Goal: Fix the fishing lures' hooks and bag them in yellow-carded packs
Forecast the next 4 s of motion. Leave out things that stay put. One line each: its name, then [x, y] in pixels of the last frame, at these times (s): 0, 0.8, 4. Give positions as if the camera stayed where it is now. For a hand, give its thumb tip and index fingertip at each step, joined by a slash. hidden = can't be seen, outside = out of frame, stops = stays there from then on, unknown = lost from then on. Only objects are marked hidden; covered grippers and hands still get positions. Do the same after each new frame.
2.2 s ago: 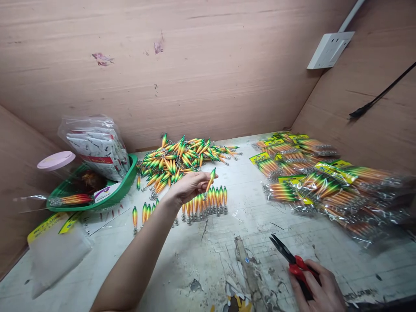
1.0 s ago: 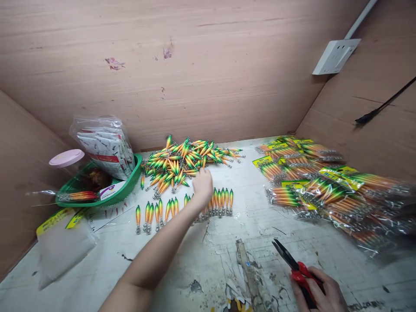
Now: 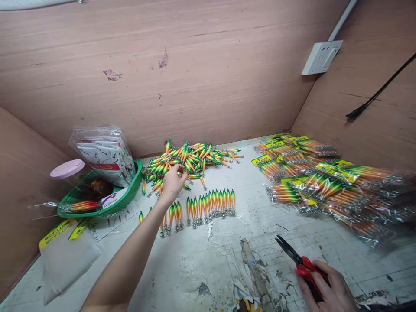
green and orange lure: [180, 170] [228, 204] [219, 199]
left hand: [186, 172]/[183, 170] [230, 202]/[226, 196] [226, 193]/[218, 187]

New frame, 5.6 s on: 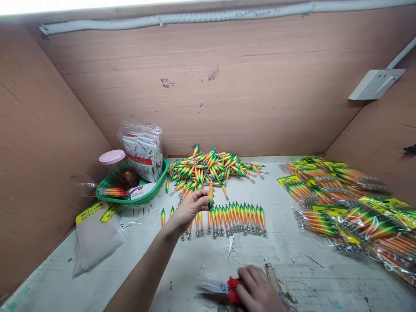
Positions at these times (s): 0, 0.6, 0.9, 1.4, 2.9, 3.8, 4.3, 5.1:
red-handled pliers: [228, 289] [205, 280] stops
green and orange lure: [211, 194] [191, 183] [195, 184] [190, 182] [197, 193] [207, 216] stops
green and orange lure: hidden [190, 153] [187, 156] [203, 152] [191, 180] [264, 220] [250, 217] [250, 217]
green and orange lure: hidden hidden hidden hidden hidden hidden [224, 182] [286, 217]
left hand: [213, 198]/[210, 199] [193, 183]/[194, 183] [196, 186]/[197, 186] [191, 184]/[190, 181] [195, 188]/[198, 181] [205, 210]/[208, 202] [204, 209]/[204, 206] [204, 199]/[202, 198]
right hand: [224, 293]/[229, 288] [212, 155]/[215, 151] [212, 154]/[215, 152] [228, 146]/[229, 145] [217, 168]/[219, 167] [262, 200]/[263, 201] [219, 174]/[220, 172] [275, 209]/[278, 210]

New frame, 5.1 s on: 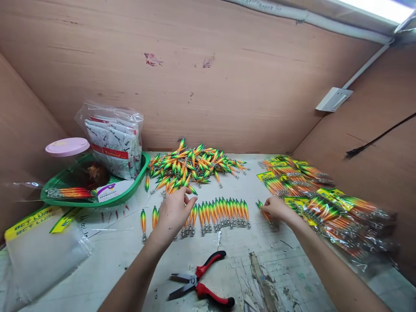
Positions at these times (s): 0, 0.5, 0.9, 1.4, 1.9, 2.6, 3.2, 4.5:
green and orange lure: [263, 211] [263, 211] [263, 211] [263, 211] [263, 211] [247, 214] [244, 208] [244, 208]
green and orange lure: [265, 209] [236, 216] [245, 205] [259, 214] [259, 214] [251, 211] [248, 208] [248, 208]
left hand: [193, 197]/[190, 195] [231, 215]/[228, 214] [209, 205]/[205, 201] [168, 186]/[162, 186] [139, 184]/[135, 186] [165, 220]/[153, 211] [173, 185]/[169, 181] [167, 184]/[161, 181]
right hand: [256, 202]/[258, 202] [238, 212]/[237, 217] [241, 203]/[247, 209] [253, 209]/[255, 208] [251, 206]/[254, 209] [239, 210]/[254, 212] [234, 198]/[243, 204] [252, 232]/[260, 243]

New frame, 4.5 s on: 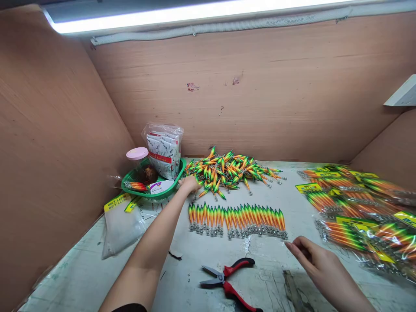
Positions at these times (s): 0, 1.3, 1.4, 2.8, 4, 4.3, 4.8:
red-handled pliers: [224, 279] [318, 268] [325, 267] [344, 281] stops
handful of green and orange lures: [198, 184] [186, 149] [185, 155] [153, 256] stops
green and orange lure: hidden hidden hidden [152, 276] [211, 268] [216, 262] [218, 259]
green and orange lure: hidden hidden hidden [190, 286] [234, 273] [221, 263] [222, 261]
left hand: [199, 186]/[194, 183] [184, 157]/[177, 153] [183, 164]/[176, 161] [163, 266]/[161, 258] [214, 261]/[216, 251] [210, 250]/[210, 243] [163, 224]/[164, 220]

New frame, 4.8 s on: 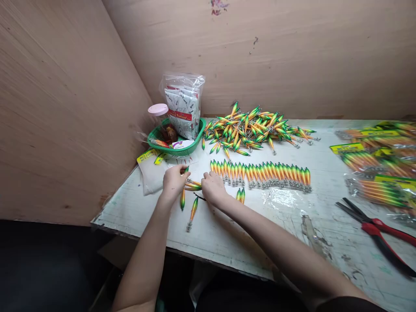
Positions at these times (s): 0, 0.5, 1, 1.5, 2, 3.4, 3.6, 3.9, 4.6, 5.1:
green and orange lure: [184, 172] [181, 169] [182, 165] [195, 172] [243, 200] [233, 201] [234, 196] stops
green and orange lure: [201, 183] [211, 177] [230, 176] [248, 187] [260, 201] [240, 197] stops
green and orange lure: [183, 200] [183, 200] [183, 200] [183, 200] [183, 200] [183, 200] [189, 200] [197, 200] [202, 205] [229, 206]
green and orange lure: [194, 210] [194, 210] [194, 210] [194, 210] [194, 210] [194, 210] [195, 208] [197, 204] [204, 209] [234, 218]
left hand: [189, 172]/[189, 169] [184, 167]/[180, 164] [183, 165]/[177, 162] [193, 168]/[192, 162] [242, 194]/[244, 182] [231, 190]/[225, 184] [204, 195]/[200, 195] [197, 206]/[191, 204] [210, 207]/[200, 203] [245, 220]/[230, 209]
right hand: [197, 187]/[199, 182] [214, 181]/[214, 181] [226, 177]/[232, 176] [251, 184]/[245, 176] [264, 197]/[258, 187] [266, 205]/[266, 209] unknown

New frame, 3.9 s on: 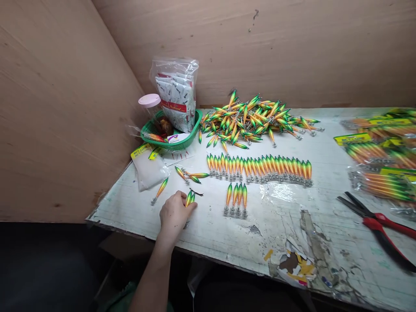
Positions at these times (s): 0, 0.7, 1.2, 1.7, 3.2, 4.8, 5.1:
red-handled pliers: [372, 219] [372, 219] [372, 219] [372, 219] [378, 219] [294, 232] [296, 234]
green and orange lure: [188, 199] [191, 207] [219, 210] [228, 214] [225, 190] stops
green and orange lure: [192, 200] [199, 207] [229, 217] [240, 221] [252, 218] [248, 216] [249, 216]
left hand: [193, 203]/[187, 201] [205, 205]/[195, 201] [240, 220]/[225, 208] [236, 205]/[234, 201] [253, 212]/[270, 221] [253, 220]/[258, 209] [253, 220]/[262, 207]

